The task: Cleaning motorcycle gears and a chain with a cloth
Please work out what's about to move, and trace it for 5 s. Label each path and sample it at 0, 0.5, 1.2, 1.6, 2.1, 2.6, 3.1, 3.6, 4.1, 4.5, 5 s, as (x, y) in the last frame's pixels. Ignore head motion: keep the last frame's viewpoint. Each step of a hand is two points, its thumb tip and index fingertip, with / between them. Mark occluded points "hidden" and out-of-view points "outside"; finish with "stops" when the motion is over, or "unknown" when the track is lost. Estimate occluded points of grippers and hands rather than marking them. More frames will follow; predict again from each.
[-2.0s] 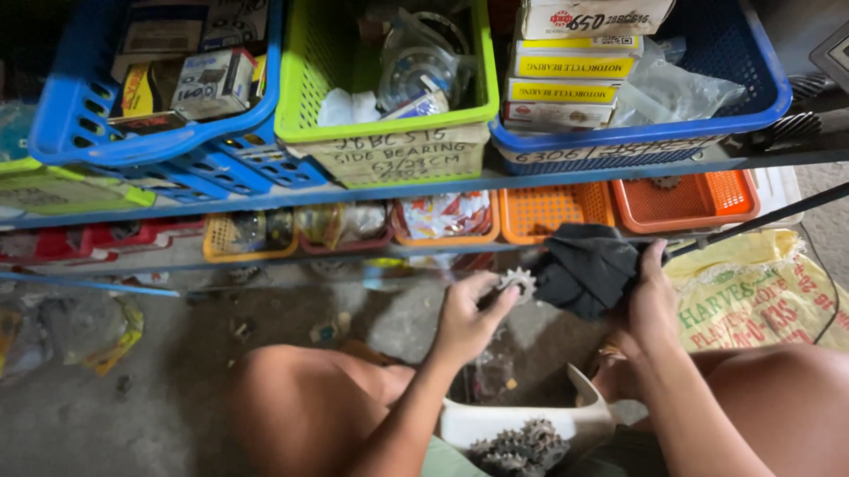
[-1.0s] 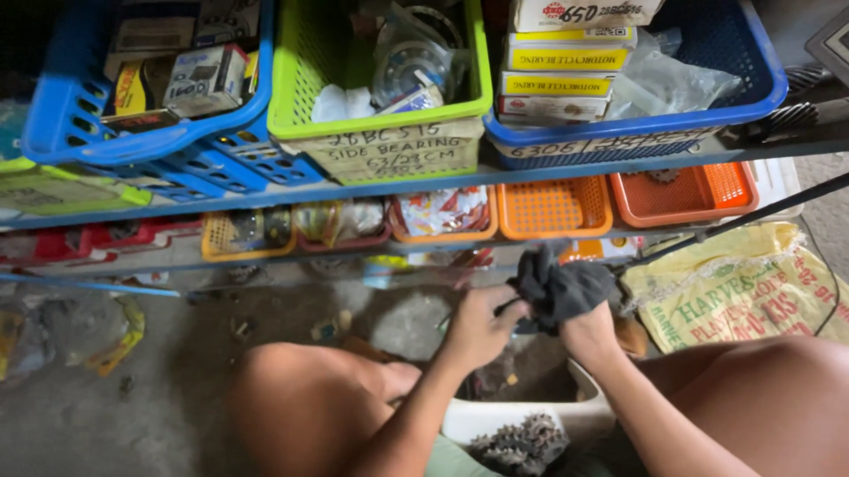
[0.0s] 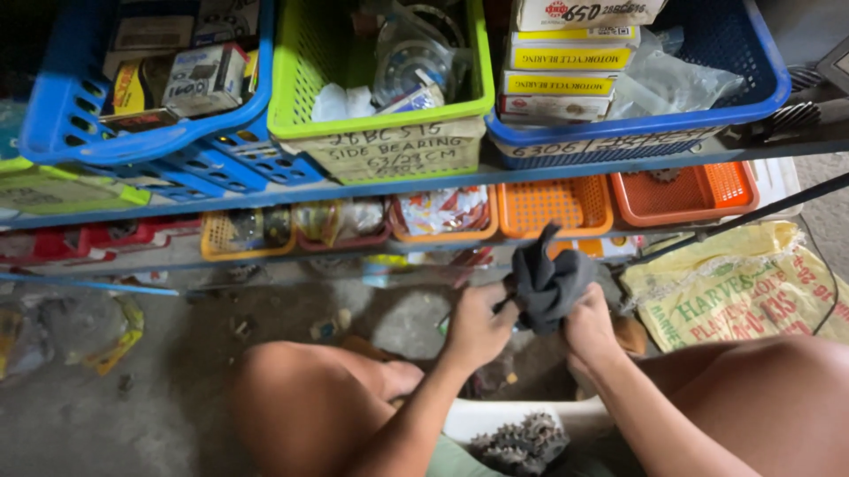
dark grey cloth: (549, 282) (549, 278) (544, 282) (556, 271) (547, 280) (562, 288) (552, 295) (546, 304) (554, 297) (559, 294) (564, 288)
left hand: (517, 305)/(525, 310) (520, 298)/(522, 297) (525, 306)/(520, 317) (516, 279)/(512, 290) (531, 285)/(526, 285) (524, 287)/(515, 291) (519, 287)/(516, 287) (519, 279)/(514, 280) (524, 289)/(520, 311) (517, 280)/(521, 292) (525, 290)/(528, 286)
right hand: (549, 285)/(541, 288) (545, 301)/(541, 291) (549, 290)/(539, 295) (600, 248)/(579, 251) (552, 284)/(555, 286) (562, 286)/(556, 298) (546, 289)/(556, 312) (538, 277)/(548, 312) (540, 280)/(550, 307) (559, 298)/(558, 313) (568, 295)/(561, 283)

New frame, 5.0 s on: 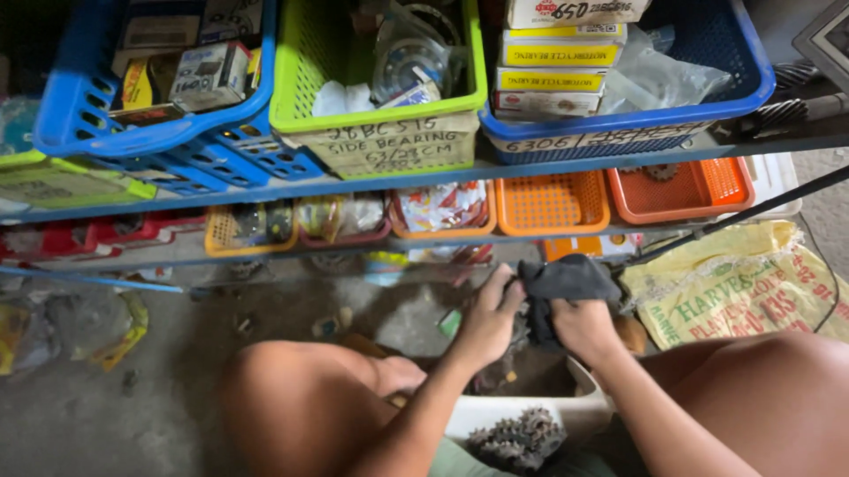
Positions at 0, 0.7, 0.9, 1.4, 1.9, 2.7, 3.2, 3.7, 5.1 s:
dark grey cloth: (562, 286) (570, 291) (558, 299) (555, 294) (545, 304) (552, 297) (555, 299) (540, 296) (550, 306)
small metal sprocket: (515, 282) (537, 286) (525, 283) hidden hidden hidden hidden hidden hidden
left hand: (524, 287)/(526, 284) (533, 282)/(531, 284) (504, 265)/(526, 292) (495, 256)/(507, 272) (506, 252)/(518, 281) (497, 250)/(514, 270) (505, 262)/(521, 284) (506, 274)/(530, 301) (537, 288)/(509, 282)
right hand: (567, 294)/(560, 282) (582, 287)/(567, 298) (563, 290)/(550, 294) (540, 314)/(533, 301) (544, 310)/(523, 309) (523, 306)/(523, 246) (531, 303)/(532, 251) (531, 304)/(523, 249) (538, 294)/(539, 291)

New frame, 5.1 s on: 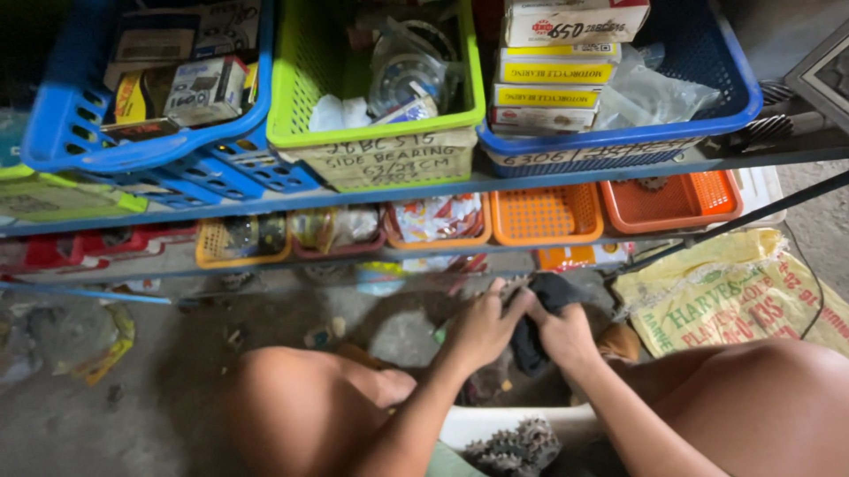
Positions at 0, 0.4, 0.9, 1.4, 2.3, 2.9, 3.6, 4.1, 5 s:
dark grey cloth: (541, 311) (539, 328) (519, 348) (508, 318) (507, 314) (504, 334) (463, 300) (492, 290) (564, 288)
small metal sprocket: hidden (501, 285) (508, 308) (546, 254) (527, 228) (509, 226) stops
small metal sprocket: hidden hidden hidden hidden hidden (469, 306) hidden hidden (496, 289)
left hand: (528, 294)/(500, 288) (513, 284)/(486, 314) (530, 312)/(493, 324) (494, 275)/(492, 292) (505, 276)/(494, 282) (457, 259)/(473, 288) (458, 252)/(476, 266) (487, 280)/(482, 288) (485, 285)/(489, 264)
right hand: (529, 300)/(530, 296) (548, 268)/(535, 258) (521, 297)/(520, 313) (533, 264)/(550, 235) (532, 236)/(526, 217) (518, 319)/(530, 334) (468, 339)/(463, 282) (500, 295)/(502, 286) (640, 240)/(605, 231)

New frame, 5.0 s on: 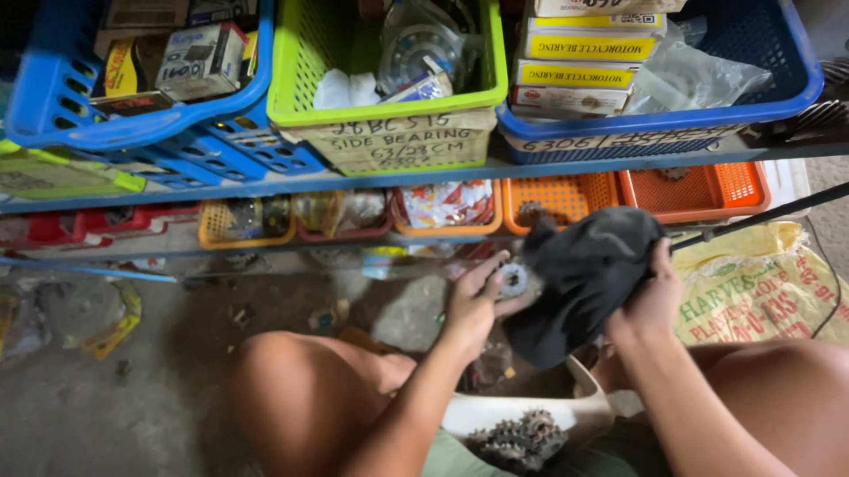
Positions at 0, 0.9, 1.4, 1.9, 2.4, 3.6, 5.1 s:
dark grey cloth: (584, 281) (534, 290) (518, 276) (525, 334) (540, 291) (522, 326) (540, 324)
small metal sprocket: (511, 278) (514, 283) (505, 279) (495, 275) (502, 259) (512, 270) (519, 284)
left hand: (499, 274)/(504, 253) (501, 273)/(507, 261) (494, 265)/(499, 246) (514, 287)/(512, 253) (513, 276)/(502, 242) (522, 289)/(513, 248) (538, 315)/(534, 265)
right hand: (669, 234)/(630, 223) (551, 265)/(549, 270) (520, 289)/(515, 269) (534, 293)/(517, 275) (560, 268)/(551, 269) (534, 279)/(536, 280) (540, 290)/(522, 304)

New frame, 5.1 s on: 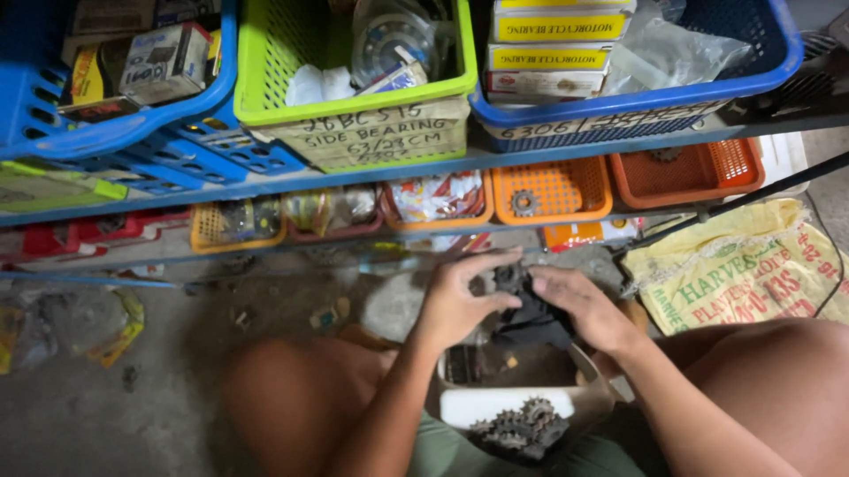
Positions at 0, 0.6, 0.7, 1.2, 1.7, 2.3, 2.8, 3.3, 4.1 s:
dark grey cloth: (531, 318) (517, 309) (519, 308) (517, 313) (512, 313) (508, 311) (496, 300) (507, 288) (527, 288)
small metal sprocket: (508, 278) (515, 267) (515, 266) (513, 266) (511, 277) hidden hidden hidden (469, 245)
left hand: (527, 309)/(522, 258) (515, 273)/(509, 273) (514, 272)/(507, 269) (500, 271)/(496, 270) (511, 270)/(488, 265) (505, 267)/(491, 286) (474, 247)/(481, 255) (533, 296)/(499, 296) (469, 251)/(482, 230)
right hand: (529, 283)/(512, 298) (520, 276)/(531, 295) (518, 275)/(529, 295) (512, 286)/(507, 239) (505, 299)/(508, 259) (501, 312)/(506, 270) (492, 315)/(500, 269) (525, 310)/(519, 237) (547, 256)/(538, 249)

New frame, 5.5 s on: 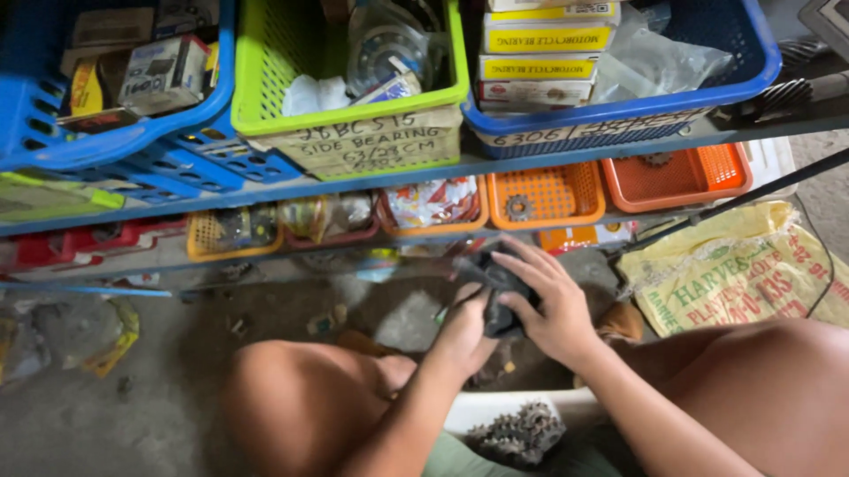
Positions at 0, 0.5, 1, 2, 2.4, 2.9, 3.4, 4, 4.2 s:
dark grey cloth: (496, 284) (541, 284) (533, 278) (500, 291) (509, 307) (549, 272) (512, 281) (501, 287) (517, 275)
small metal sprocket: hidden (517, 279) hidden hidden hidden (506, 294) stops
left hand: (492, 283)/(502, 283) (516, 272)/(523, 260) (517, 267)/(526, 264) (479, 271)/(503, 270) (498, 280)/(524, 284) (488, 265)/(515, 264) (498, 278)/(523, 272) (492, 275)/(502, 275) (492, 279)/(502, 290)
right hand: (497, 293)/(492, 253) (577, 242)/(561, 240) (552, 250)/(540, 246) (483, 330)/(503, 265) (504, 314)/(512, 282) (576, 264)/(561, 285) (523, 292)/(514, 269) (515, 307)/(490, 268) (529, 288)/(521, 269)

